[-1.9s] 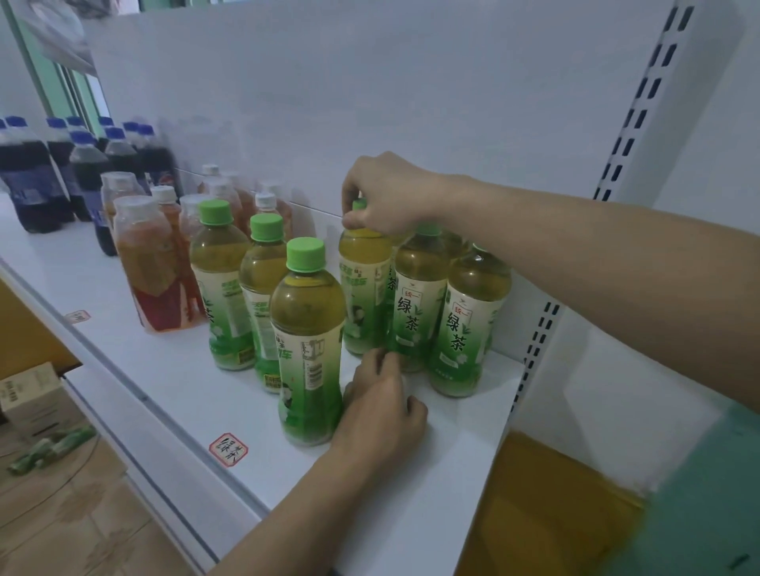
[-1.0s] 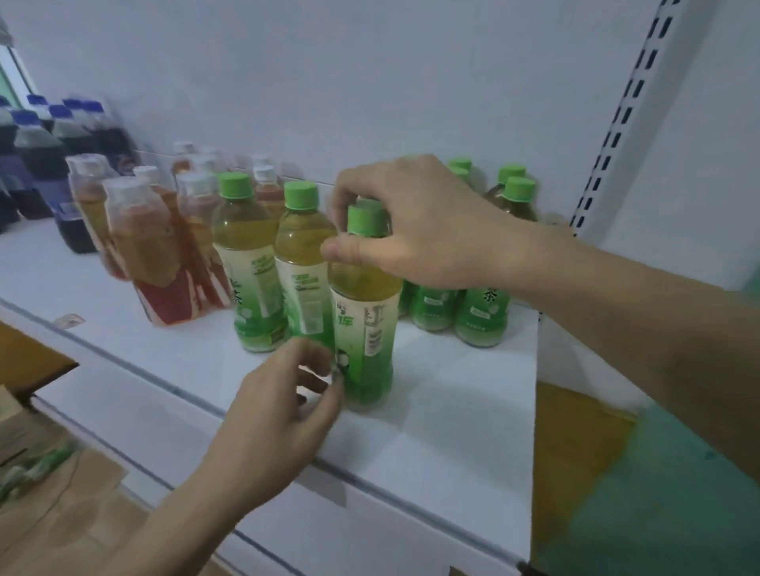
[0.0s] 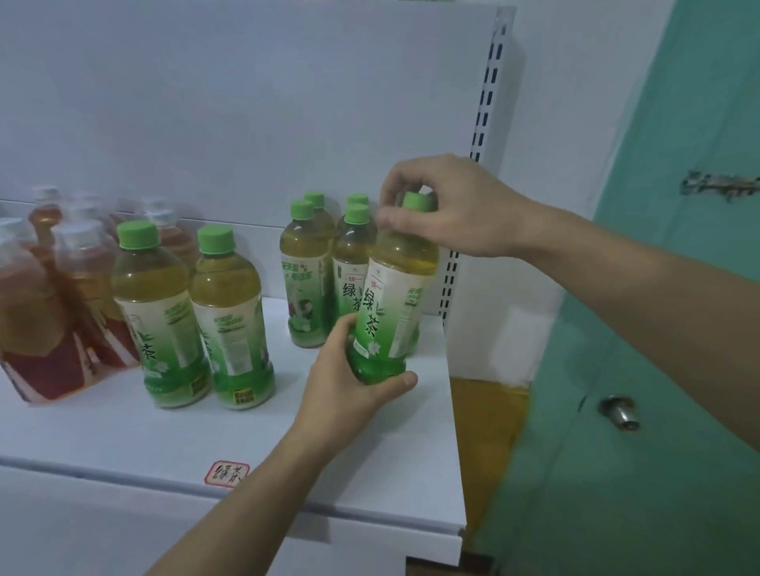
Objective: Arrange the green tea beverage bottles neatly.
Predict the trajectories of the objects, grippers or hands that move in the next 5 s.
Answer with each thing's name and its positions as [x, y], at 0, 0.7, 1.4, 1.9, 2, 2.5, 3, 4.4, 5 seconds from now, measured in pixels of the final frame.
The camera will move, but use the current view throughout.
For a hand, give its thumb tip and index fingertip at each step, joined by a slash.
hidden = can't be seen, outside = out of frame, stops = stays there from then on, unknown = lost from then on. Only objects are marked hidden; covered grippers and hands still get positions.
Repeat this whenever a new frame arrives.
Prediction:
green tea bottle: [393, 295] [394, 311] [341, 299] stops
green tea bottle: [230, 321] [230, 321] [230, 321] [226, 310] [237, 310] [278, 311] [295, 313] [311, 300] [311, 300]
green tea bottle: [160, 317] [160, 317] [160, 317] [160, 317] [160, 317] [160, 317] [160, 317] [155, 315] [288, 294]
left hand: [421, 381]/[379, 317] [391, 377]/[376, 329] [356, 386]/[344, 345] [237, 405]/[224, 369] [236, 402]/[216, 353] [277, 382]/[274, 336] [296, 380]/[291, 340] [152, 379]/[138, 359] [283, 346]/[281, 302]
right hand: [382, 214]/[387, 219] [374, 244]/[377, 250] [374, 256]/[366, 272] [184, 328]/[249, 278] [198, 328]/[256, 286] [278, 335]/[287, 288] [272, 258]/[294, 214] [101, 250]/[138, 241] [255, 223]/[258, 225]

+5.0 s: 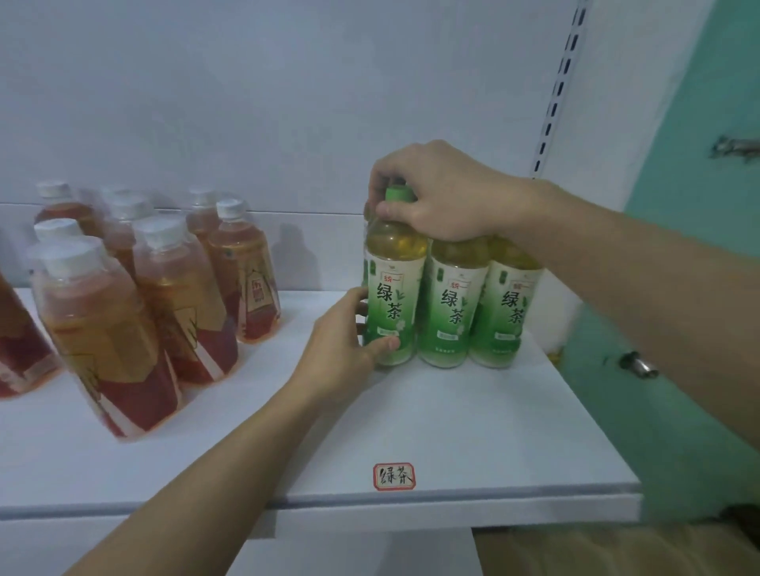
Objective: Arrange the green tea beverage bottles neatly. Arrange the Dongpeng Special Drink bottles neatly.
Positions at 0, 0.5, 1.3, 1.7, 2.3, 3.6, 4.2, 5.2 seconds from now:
green tea bottle: [393, 281] [400, 288] [387, 300] stops
Dongpeng drink bottle: [243, 273] [243, 273] [243, 273] [235, 271] [266, 250] hidden hidden hidden
Dongpeng drink bottle: [186, 303] [186, 303] [186, 303] [186, 303] [186, 303] [249, 267] hidden hidden
Dongpeng drink bottle: [104, 342] [104, 342] [104, 342] [103, 331] [75, 330] [119, 330] [183, 305] [235, 298]
left hand: [396, 337]/[383, 292] [405, 345]/[380, 289] [117, 319]/[109, 300] [145, 329]/[51, 228] [103, 336]/[58, 232] [132, 380]/[90, 313] [204, 352]/[168, 274] [254, 355]/[226, 308]
right hand: [374, 206]/[374, 208] [382, 216]/[376, 204] [213, 220]/[197, 192] [201, 244]/[187, 218] [243, 203]/[243, 199] [224, 231]/[218, 200] [133, 281]/[131, 242] [203, 281]/[188, 237]

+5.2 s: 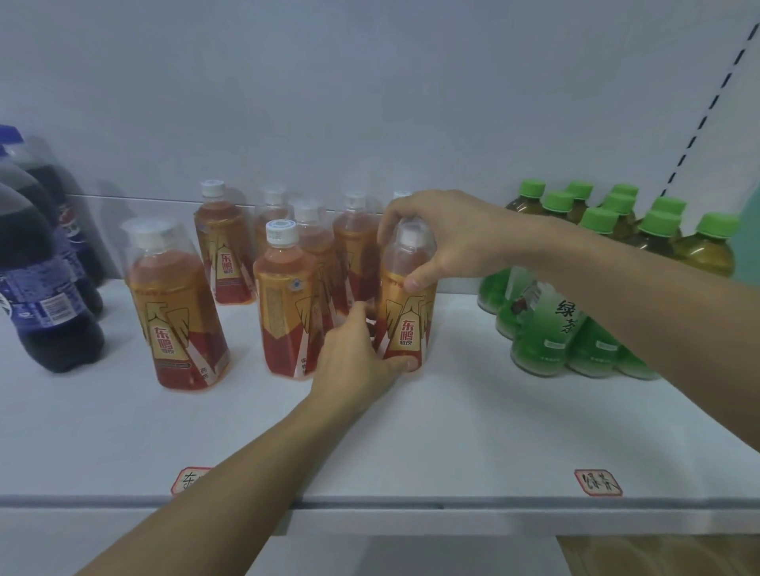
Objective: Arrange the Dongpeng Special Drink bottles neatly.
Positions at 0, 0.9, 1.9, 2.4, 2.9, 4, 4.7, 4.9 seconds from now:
Dongpeng drink bottle: [318, 255] [318, 255] [318, 255] [316, 256] [335, 268] [293, 256] stops
Dongpeng drink bottle: [290, 302] [290, 302] [290, 302] [290, 302] [290, 302] [301, 305] [349, 299] [353, 300]
left hand: [422, 359]/[384, 311] [359, 291]/[358, 277] [366, 290]/[370, 276] [366, 332]/[379, 320] [367, 338]/[362, 308] [312, 353]/[268, 299] [355, 336]/[334, 294] [360, 338]/[337, 295]
right hand: [402, 288]/[381, 244] [354, 222]/[349, 190] [351, 215]/[342, 199] [295, 224]/[297, 209] [322, 209]/[318, 200] [276, 257]/[268, 239] [330, 238]/[325, 242] [337, 241]/[332, 247]

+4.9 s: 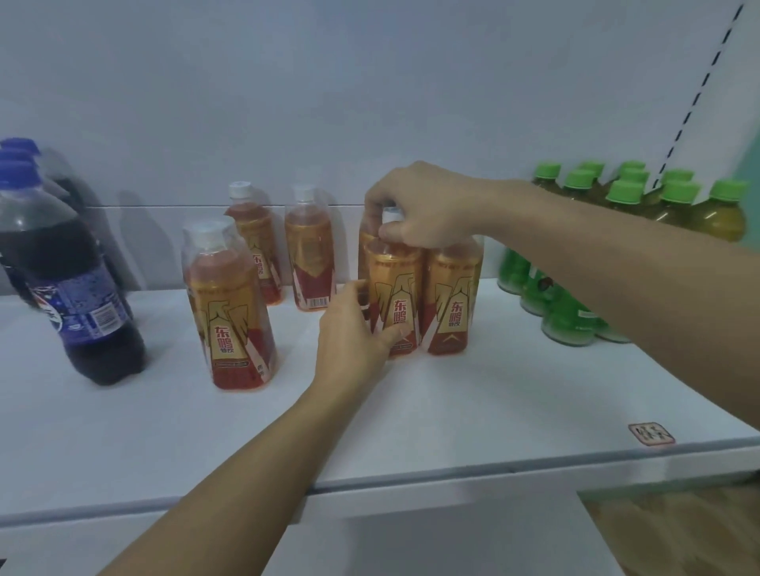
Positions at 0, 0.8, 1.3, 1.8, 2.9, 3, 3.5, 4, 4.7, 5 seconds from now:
Dongpeng drink bottle: [366, 255] [366, 255] [366, 255] [377, 219] [372, 223] stops
Dongpeng drink bottle: [310, 251] [311, 242] [340, 242] [336, 234] stops
Dongpeng drink bottle: [255, 241] [255, 241] [255, 241] [255, 241] [274, 241] [289, 247] [338, 264] stops
Dongpeng drink bottle: [230, 306] [230, 306] [230, 306] [230, 306] [230, 306] [230, 306] [230, 306] [230, 306] [305, 290] [335, 287]
left hand: [407, 323]/[378, 284] [346, 291]/[309, 275] [350, 292]/[352, 279] [353, 268]/[363, 265] [320, 306]/[257, 270] [322, 308]/[259, 273] [349, 326]/[334, 280] [301, 384]/[309, 365] [325, 338]/[292, 291] [357, 333]/[322, 287]
right hand: [382, 230]/[377, 236] [299, 206]/[296, 189] [331, 203]/[314, 193] [369, 213]/[360, 206] [246, 184]/[248, 187] [256, 181]/[260, 185] [318, 204]/[317, 207] [201, 186]/[196, 180] [270, 219]/[258, 210] [312, 222]/[297, 215]

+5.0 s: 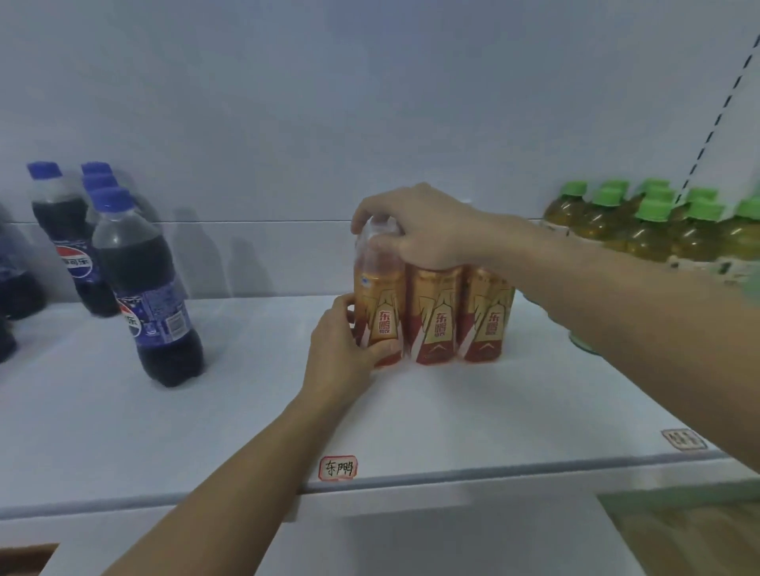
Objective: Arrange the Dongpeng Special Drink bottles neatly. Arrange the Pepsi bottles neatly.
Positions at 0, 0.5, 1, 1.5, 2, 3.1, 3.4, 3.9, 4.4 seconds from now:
Pepsi bottle: [145, 290] [145, 290] [145, 290] [145, 290] [179, 283] [212, 240] [210, 249] stops
Pepsi bottle: [97, 200] [97, 200] [97, 200] [97, 200] [97, 200] [97, 200] [157, 261] [196, 256] [196, 250]
left hand: [401, 340]/[367, 297] [285, 394]/[284, 363] [109, 422]/[117, 405] [104, 419]/[115, 396] [163, 358]/[164, 315] [229, 335]/[224, 329] [144, 338]/[119, 335] [206, 322]/[179, 298] [217, 323]/[183, 300]
right hand: [367, 239]/[352, 231] [296, 348]/[288, 313] [145, 431]/[161, 402] [148, 429]/[154, 407] [51, 221]/[109, 188] [143, 155]/[158, 151] [69, 191]/[108, 189] [150, 193]/[137, 186] [138, 186]/[140, 190]

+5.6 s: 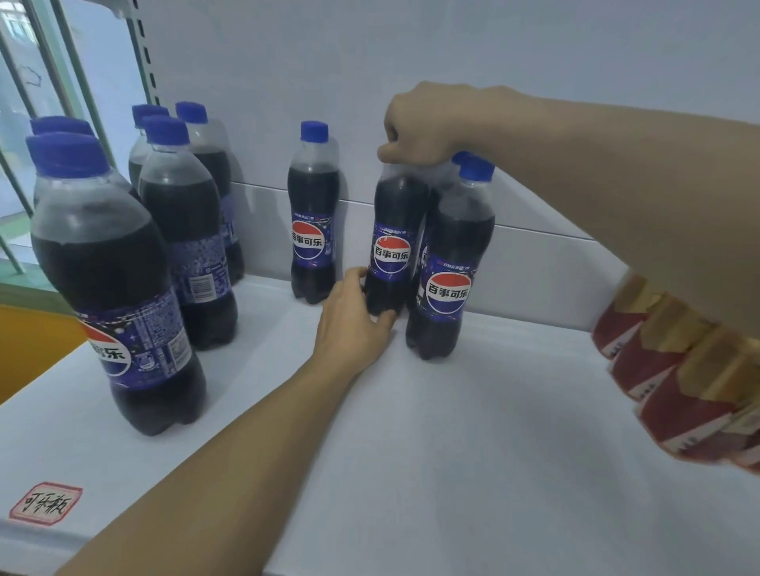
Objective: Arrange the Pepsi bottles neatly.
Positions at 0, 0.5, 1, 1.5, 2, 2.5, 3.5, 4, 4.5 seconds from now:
Pepsi bottle: [395, 232] [365, 184] [365, 184] [365, 184] [365, 184] [365, 184] [365, 184] [365, 184] hidden
Pepsi bottle: [313, 214] [313, 214] [368, 235] [393, 251] [385, 248] stops
Pepsi bottle: [119, 291] [119, 291] [119, 291] [119, 291] [119, 291] [143, 282] [428, 265] [453, 280] [456, 305]
left hand: [394, 314]/[368, 269] [342, 276]/[304, 242] [383, 309]/[349, 266] [402, 316]/[373, 280] [252, 481]/[264, 444] [156, 426]/[128, 373] [446, 393]/[410, 314] [470, 386]/[425, 318] [384, 367]/[356, 303]
right hand: [385, 151]/[412, 157] [289, 156]/[301, 154] [355, 142]/[358, 149] [388, 167]/[387, 177] [184, 243]/[194, 228] [66, 341]/[163, 280] [413, 163]/[425, 168] [448, 183]/[459, 187] [329, 169]/[342, 159]

